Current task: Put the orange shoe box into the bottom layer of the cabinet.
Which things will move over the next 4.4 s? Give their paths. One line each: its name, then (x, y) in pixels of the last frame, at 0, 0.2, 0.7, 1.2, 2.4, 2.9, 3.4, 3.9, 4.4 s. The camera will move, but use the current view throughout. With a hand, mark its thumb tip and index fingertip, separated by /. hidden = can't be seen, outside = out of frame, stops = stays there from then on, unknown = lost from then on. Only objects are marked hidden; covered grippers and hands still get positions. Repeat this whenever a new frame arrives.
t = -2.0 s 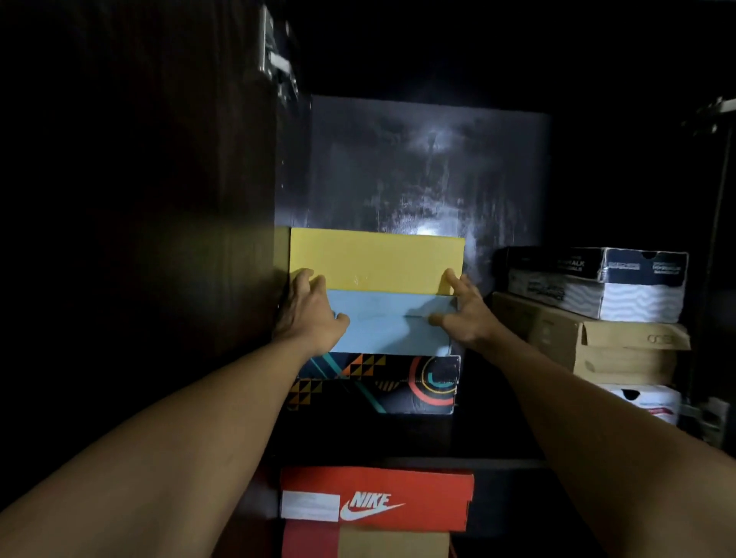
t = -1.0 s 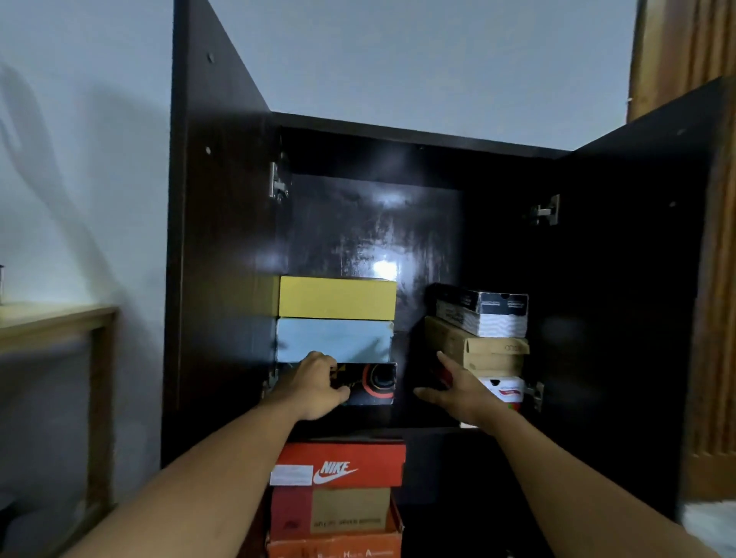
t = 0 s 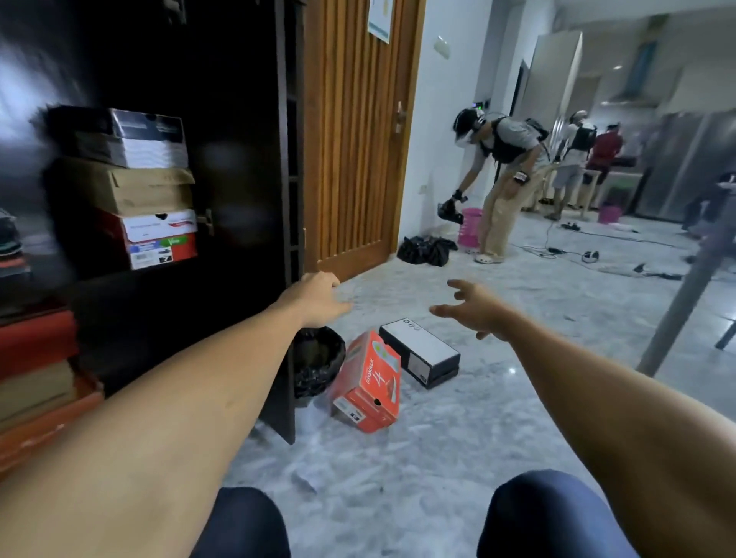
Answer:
orange Skechers shoe box: (368, 382) (368, 382) (380, 369) (380, 375) (410, 407) (408, 414) (408, 399) (408, 272) (174, 107)
left hand: (355, 304)/(336, 282) (374, 334)/(358, 324) (369, 391)/(360, 375) (371, 401)/(356, 379) (370, 421)/(359, 399) (386, 447)/(363, 406) (382, 430)/(363, 392) (369, 312)/(341, 255) (87, 202)/outside
right hand: (429, 307)/(451, 279) (441, 322)/(458, 300) (398, 394)/(408, 385) (401, 398)/(409, 392) (434, 436)/(464, 410) (434, 452)/(447, 419) (437, 433)/(448, 399) (447, 310)/(468, 262) (284, 195)/(321, 117)

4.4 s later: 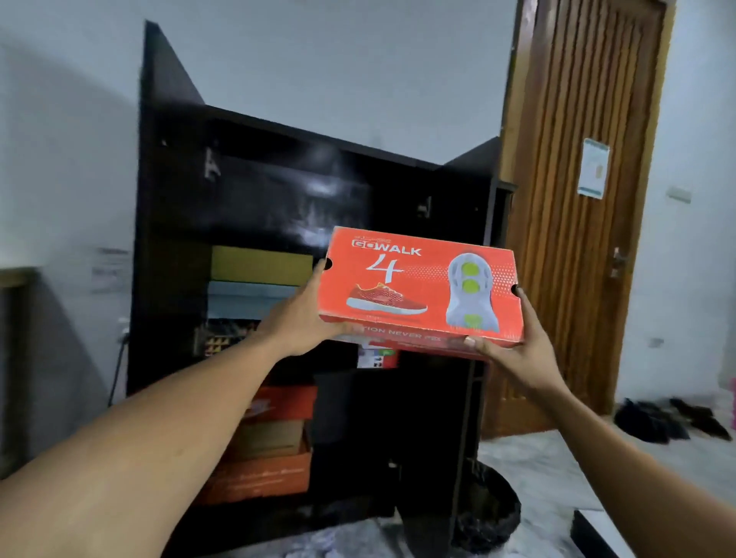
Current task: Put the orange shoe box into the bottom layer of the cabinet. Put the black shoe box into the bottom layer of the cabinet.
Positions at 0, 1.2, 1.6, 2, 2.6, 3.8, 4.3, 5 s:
orange Skechers shoe box: (420, 290) (271, 230) (268, 232) (268, 231) (267, 226) hidden hidden hidden
black Onitsuka Tiger shoe box: (600, 537) (600, 537) (600, 537) (600, 537) (600, 537) (600, 537) (600, 537) (638, 557)
left hand: (370, 330)/(334, 257) (255, 253)/(238, 225) (250, 272)/(231, 241) (253, 273)/(230, 240) (272, 298)/(257, 277) (584, 493)/(563, 468) outside outside/(615, 554)
right hand: (470, 340)/(506, 288) (305, 255)/(317, 234) (296, 271)/(306, 250) (298, 271)/(308, 247) (311, 305)/(320, 278) (678, 529)/(692, 512) outside outside

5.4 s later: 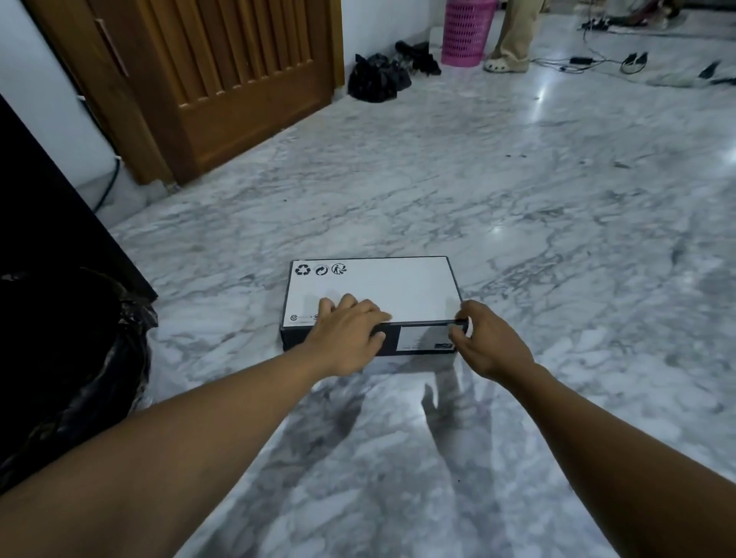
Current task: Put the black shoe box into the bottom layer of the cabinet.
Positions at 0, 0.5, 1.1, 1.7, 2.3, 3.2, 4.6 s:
black Onitsuka Tiger shoe box: (373, 303) (375, 312) (365, 303) (368, 311) (366, 320) (373, 371) hidden
left hand: (382, 329)/(390, 311) (312, 315)/(285, 278) (316, 303)/(282, 292) (301, 259)/(260, 255) (317, 331)/(254, 289) (326, 423)/(291, 346) unknown
right hand: (450, 325)/(457, 325) (431, 324)/(468, 286) (451, 332)/(459, 310) (444, 262)/(470, 254) (418, 332)/(452, 303) (433, 426)/(460, 344) unknown

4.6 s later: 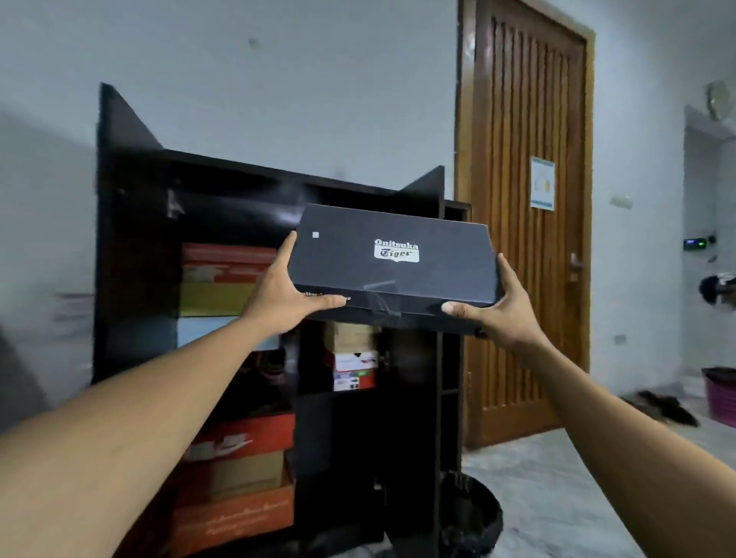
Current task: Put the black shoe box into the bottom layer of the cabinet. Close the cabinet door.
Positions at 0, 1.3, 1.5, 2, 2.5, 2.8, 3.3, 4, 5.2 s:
black Onitsuka Tiger shoe box: (392, 265) (249, 231) (247, 227) (240, 231) (241, 230) (241, 230) (241, 230) (241, 230) hidden
dark wooden cabinet door: (130, 316) (130, 316) (130, 316) (130, 316) (130, 316) (130, 316) (129, 324) (184, 319) (234, 317)
left hand: (346, 301)/(295, 232) (221, 243)/(201, 219) (226, 247)/(210, 223) (221, 270)/(204, 245) (226, 283)/(208, 250) (234, 277)/(222, 246) (108, 283)/(103, 263) (190, 326)/(208, 294) (244, 368)/(257, 322)
right hand: (446, 310)/(481, 256) (292, 240)/(301, 237) (286, 240)/(294, 238) (254, 254)/(264, 247) (262, 261)/(275, 243) (260, 258)/(272, 240) (151, 321)/(158, 301) (208, 347)/(212, 316) (281, 344)/(292, 304)

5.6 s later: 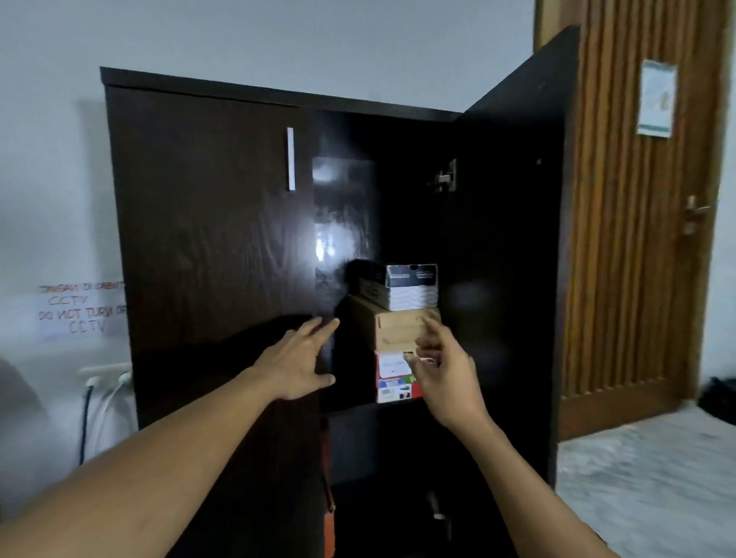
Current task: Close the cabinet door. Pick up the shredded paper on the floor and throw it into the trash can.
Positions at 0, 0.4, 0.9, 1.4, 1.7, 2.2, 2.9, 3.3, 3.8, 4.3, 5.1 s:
dark wooden cabinet door: (512, 299) (512, 299) (444, 331) (398, 318) (402, 296) (389, 521) stops
left hand: (334, 378)/(337, 315) (528, 334)/(550, 281) (463, 306)/(464, 265) (339, 337)/(336, 283) (321, 360)/(319, 306) (324, 375)/(317, 319) outside outside outside outside outside
right hand: (408, 356)/(420, 317) (570, 352)/(573, 335) (459, 367)/(457, 354) (347, 381)/(352, 334) (348, 403)/(350, 346) (343, 409)/(349, 352) outside outside outside outside outside

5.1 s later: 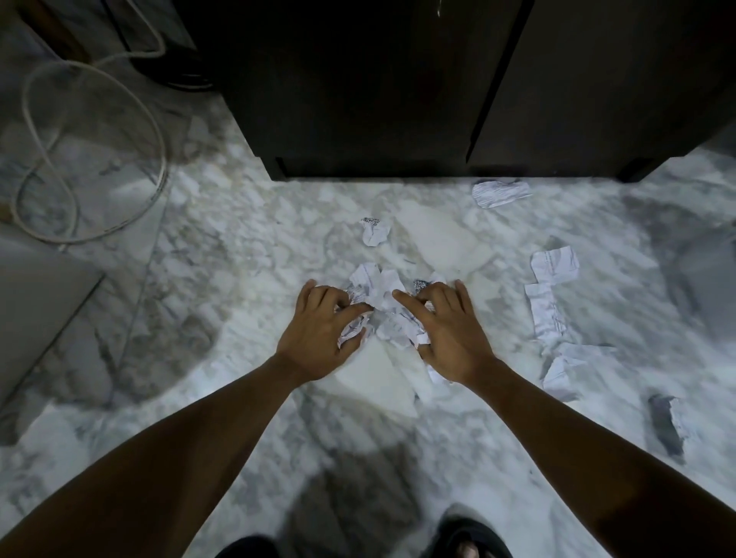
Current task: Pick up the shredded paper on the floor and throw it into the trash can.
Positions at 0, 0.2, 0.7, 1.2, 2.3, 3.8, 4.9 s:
pile of white paper scraps: (384, 308) (382, 304) (394, 301) (398, 297) (403, 334) outside hidden
small bunch of white paper scraps: (555, 334) (555, 334) (555, 334) (555, 334) (555, 334) (555, 334) (563, 354)
left hand: (363, 328)/(364, 305) (361, 322)/(357, 308) (384, 277)/(378, 240) (385, 282)/(371, 266) (393, 328)/(373, 325) outside (516, 345)/(522, 281)
right hand: (417, 344)/(399, 293) (422, 336)/(408, 302) (416, 305)/(414, 285) (400, 345)/(406, 296) (415, 344)/(428, 319) outside (560, 398)/(614, 340)

